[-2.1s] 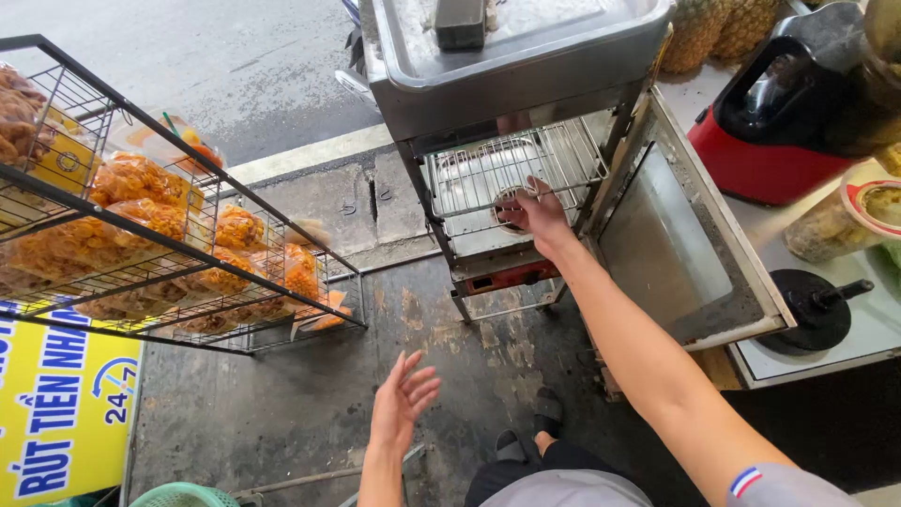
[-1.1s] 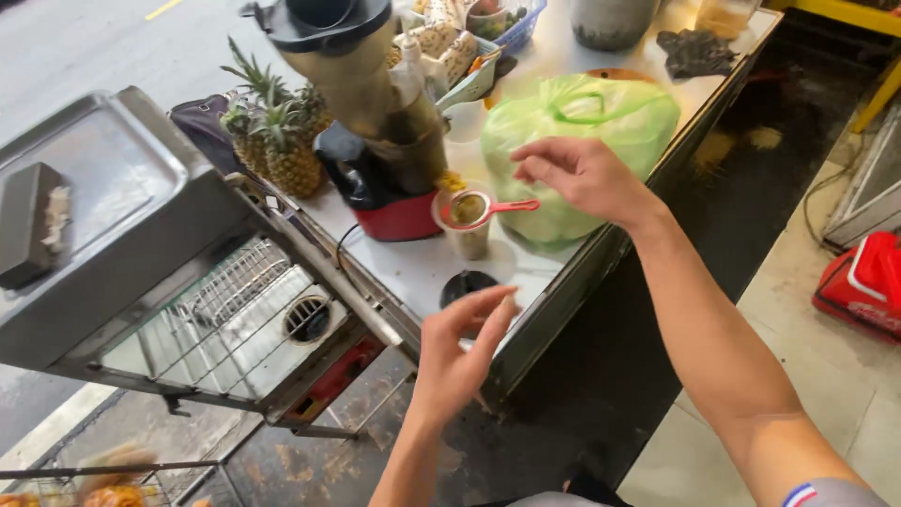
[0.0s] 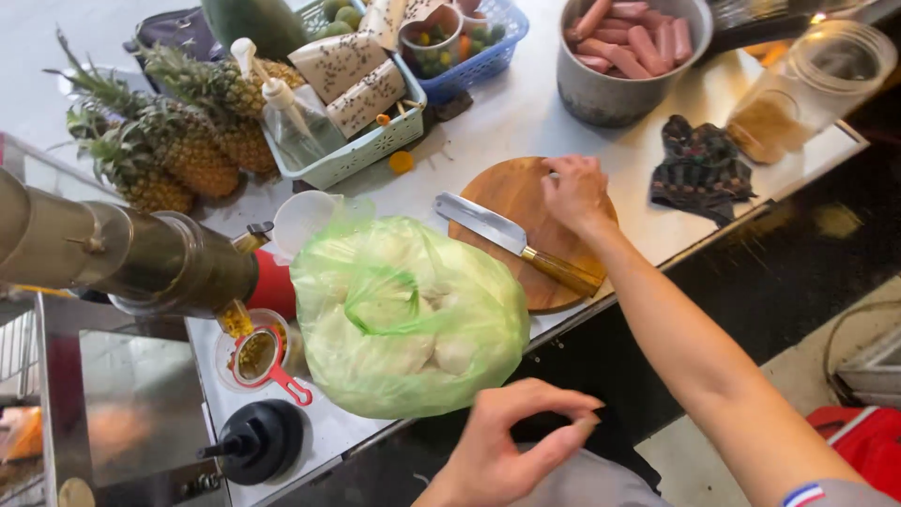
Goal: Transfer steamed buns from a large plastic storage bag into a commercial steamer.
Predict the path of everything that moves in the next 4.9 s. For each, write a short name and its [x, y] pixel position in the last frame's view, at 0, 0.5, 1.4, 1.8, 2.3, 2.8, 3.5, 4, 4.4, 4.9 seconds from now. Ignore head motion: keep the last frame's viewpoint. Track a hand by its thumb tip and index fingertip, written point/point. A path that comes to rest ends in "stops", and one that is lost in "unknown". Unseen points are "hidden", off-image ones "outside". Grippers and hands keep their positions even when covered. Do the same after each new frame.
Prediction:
green plastic bag: [408, 317] [408, 317] [413, 273] [422, 267] [507, 200] [518, 237] [516, 254] [498, 254] [511, 276] [524, 275]
clear plastic bag of buns: hidden hidden hidden hidden [510, 180] [475, 211] [490, 204] [473, 209] [487, 233] [503, 237]
round wooden cutting board: [532, 234] [563, 226] [636, 172] stops
left hand: [579, 439]/[589, 405] [542, 308]/[537, 306] [434, 286]/[365, 251] [446, 234]/[398, 188] [541, 195]/[498, 198] [464, 302]/[391, 279] [407, 218]/[388, 202] [357, 194]/[354, 186] [346, 243]/[370, 246] [371, 184]/[348, 171]
right hand: [544, 180]/[545, 164] [597, 173]/[589, 166] [471, 264]/[424, 241] [453, 176]/[440, 179] [574, 48]/[563, 60] [522, 152]/[507, 138] [565, 117]/[561, 101] [492, 114]/[482, 143] [527, 142]/[515, 178] [572, 162]/[550, 159]

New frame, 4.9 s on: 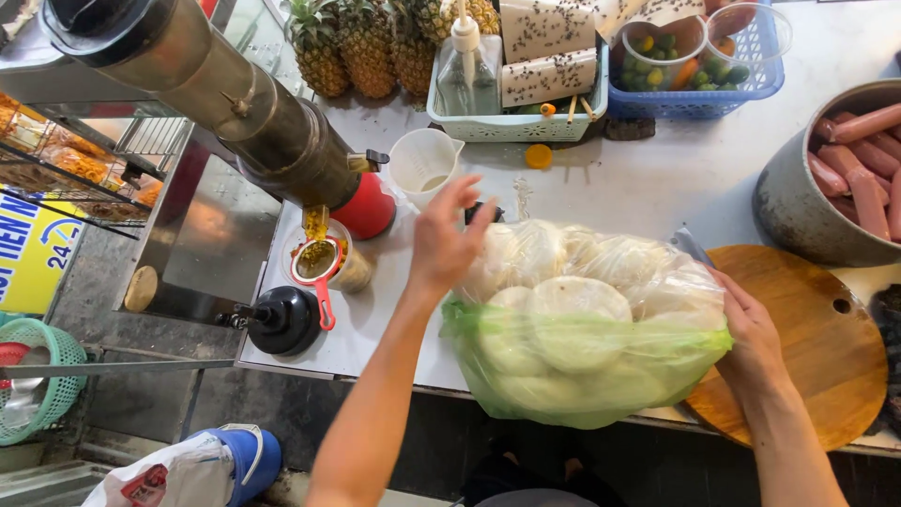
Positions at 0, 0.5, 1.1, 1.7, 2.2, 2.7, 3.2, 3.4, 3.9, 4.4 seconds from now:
green plastic bag: [584, 369] [575, 363] [586, 375] [586, 375] [563, 384] [558, 363] stops
clear plastic bag of buns: [588, 310] [568, 308] [585, 320] [585, 320] [581, 315] [582, 306] stops
clear plastic measuring cup: [425, 166] [425, 166] [425, 166] [425, 166] [425, 166] [425, 166] [425, 166] [439, 180] [420, 204] [408, 194]
small black plastic cap: [483, 214] [483, 214] [483, 214] [483, 214] [483, 214] [478, 246] [377, 249] stops
left hand: [489, 203]/[476, 177] [523, 204]/[524, 195] [490, 180]/[493, 171] [509, 193]/[503, 206] [454, 267]/[471, 257] [459, 258]/[456, 232] [380, 295]/[360, 280] [427, 300]/[412, 277] [406, 322]/[397, 297] [385, 231]/[395, 236]
right hand: [712, 287]/[690, 266] [713, 303]/[691, 283] [709, 235]/[687, 218] [621, 196]/[612, 180] [561, 187]/[556, 176] [496, 218]/[486, 182] [462, 244]/[464, 240] [482, 194]/[482, 187] [461, 246]/[472, 241] [423, 344]/[425, 321]

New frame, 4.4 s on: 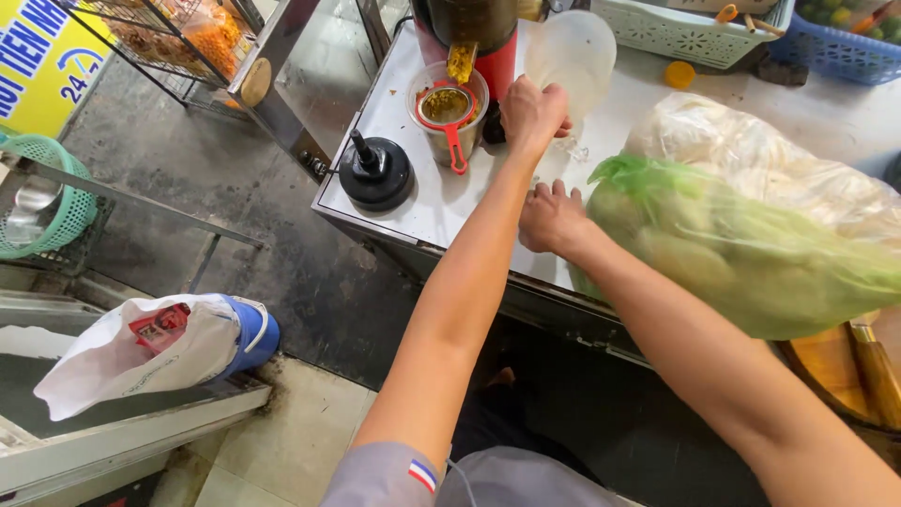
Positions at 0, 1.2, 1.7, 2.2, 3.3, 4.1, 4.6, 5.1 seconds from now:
green plastic bag: [732, 251] [732, 251] [732, 251] [732, 251] [720, 318] [652, 312] [726, 352] [815, 242]
clear plastic bag of buns: [760, 197] [760, 197] [760, 197] [760, 197] [760, 197] [760, 197] [796, 253] [774, 241]
clear plastic measuring cup: [570, 63] [481, 322] [489, 274] [625, 51] [643, 51] stops
left hand: [550, 89]/[550, 102] [461, 311]/[457, 330] [443, 263]/[463, 228] [618, 48]/[614, 57] [664, 304]/[681, 288] [583, 225]/[576, 204] [643, 188]/[649, 170] [663, 129]/[649, 171]
right hand: [535, 228]/[535, 210] [468, 264]/[471, 262] [584, 279]/[578, 266] outside [778, 347]/[794, 337] [844, 326]/[839, 316] outside/[850, 264] outside/[852, 186]

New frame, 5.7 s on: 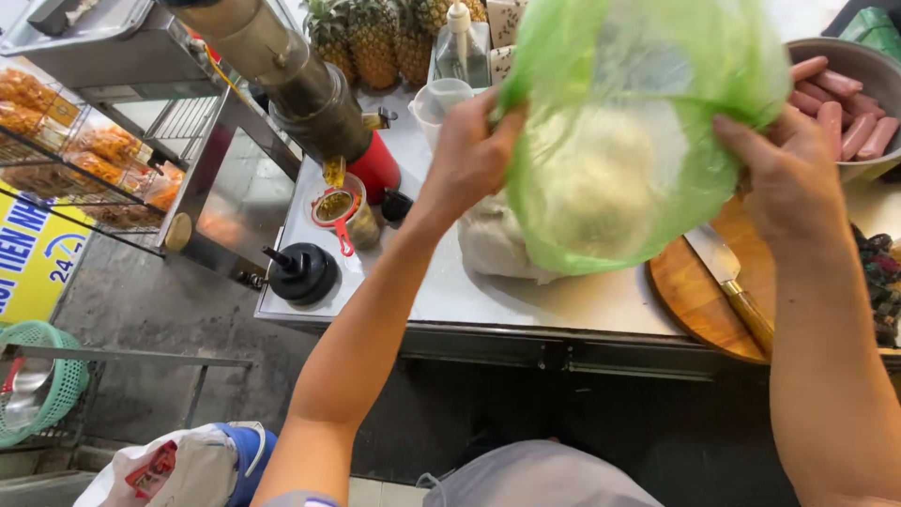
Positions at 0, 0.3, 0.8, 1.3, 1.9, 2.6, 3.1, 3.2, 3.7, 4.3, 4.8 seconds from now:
green plastic bag: [641, 127] [761, 121] [778, 216] [692, 144] stops
clear plastic bag of buns: [556, 204] [556, 204] [557, 182] [556, 182] [567, 199] [591, 203] [567, 205] [565, 197] [558, 200] [572, 198] [583, 205]
left hand: [529, 106]/[538, 103] [732, 264]/[744, 180] [564, 145]/[544, 137] [557, 144]/[528, 144] [562, 144]/[564, 146] [571, 147]/[560, 121] [456, 178]/[433, 188] [453, 194]/[436, 202] [532, 196]/[513, 206] [534, 185]/[517, 191] [544, 165]/[516, 175]
right hand: [712, 127]/[705, 110] [764, 196]/[790, 152] [781, 244]/[792, 220] [615, 134]/[608, 124] [554, 128]/[588, 145] [600, 78]/[612, 102] [666, 136]/[665, 120] [666, 122]/[665, 96] [598, 172]/[590, 161] [590, 227]/[574, 169] [632, 129]/[666, 109]

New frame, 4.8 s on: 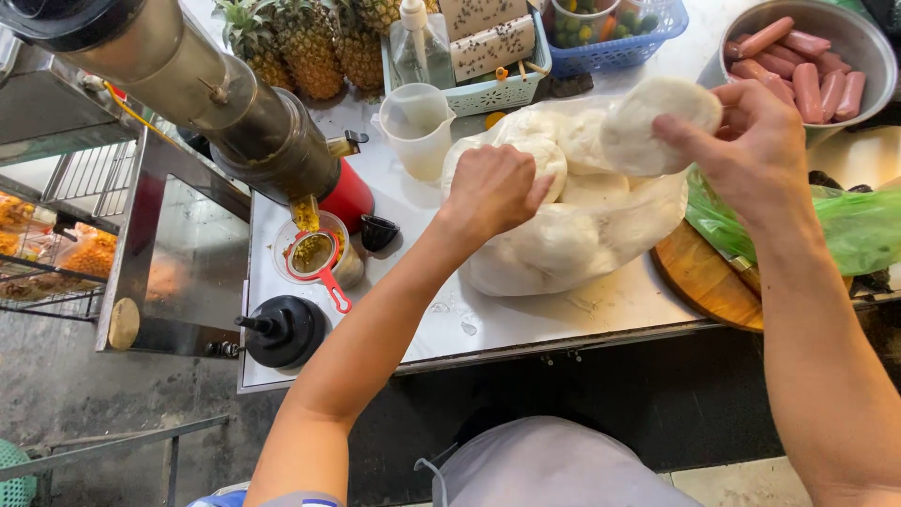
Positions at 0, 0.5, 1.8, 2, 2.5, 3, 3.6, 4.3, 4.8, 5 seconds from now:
white steamed bun: [659, 125] [737, 149] [71, 443] outside outside [44, 264] [137, 164] [76, 179] stops
white steamed bun: [538, 166] [541, 175] [186, 303] outside outside outside [72, 334] [123, 238] [154, 212] [179, 158]
left hand: [553, 178]/[520, 191] [546, 204]/[539, 136] [167, 350]/[186, 284] outside outside outside/[6, 355] [50, 337]/[86, 323] [105, 256]/[132, 241] [103, 271]/[139, 257] [108, 288]/[142, 279]
right hand: [658, 136]/[687, 109] [791, 146]/[742, 131] [219, 438]/[222, 332] outside outside [94, 269]/[101, 243] [131, 167]/[161, 150] [134, 252]/[132, 216] [160, 227]/[143, 193] [172, 162]/[161, 136]

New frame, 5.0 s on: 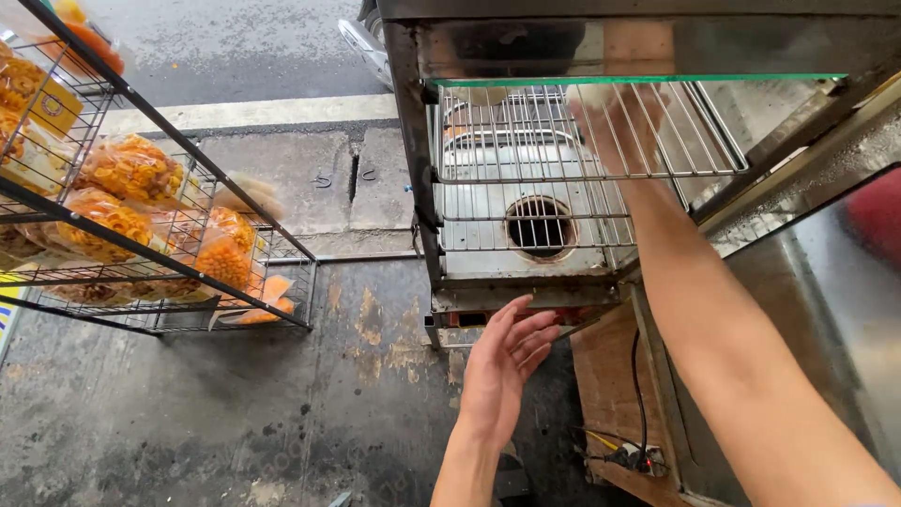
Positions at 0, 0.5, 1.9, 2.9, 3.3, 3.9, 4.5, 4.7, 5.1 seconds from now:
left hand: [504, 313]/[526, 299] [524, 373]/[553, 366] outside outside outside unknown
right hand: [566, 104]/[599, 55] [572, 192]/[616, 155] outside outside outside outside outside unknown

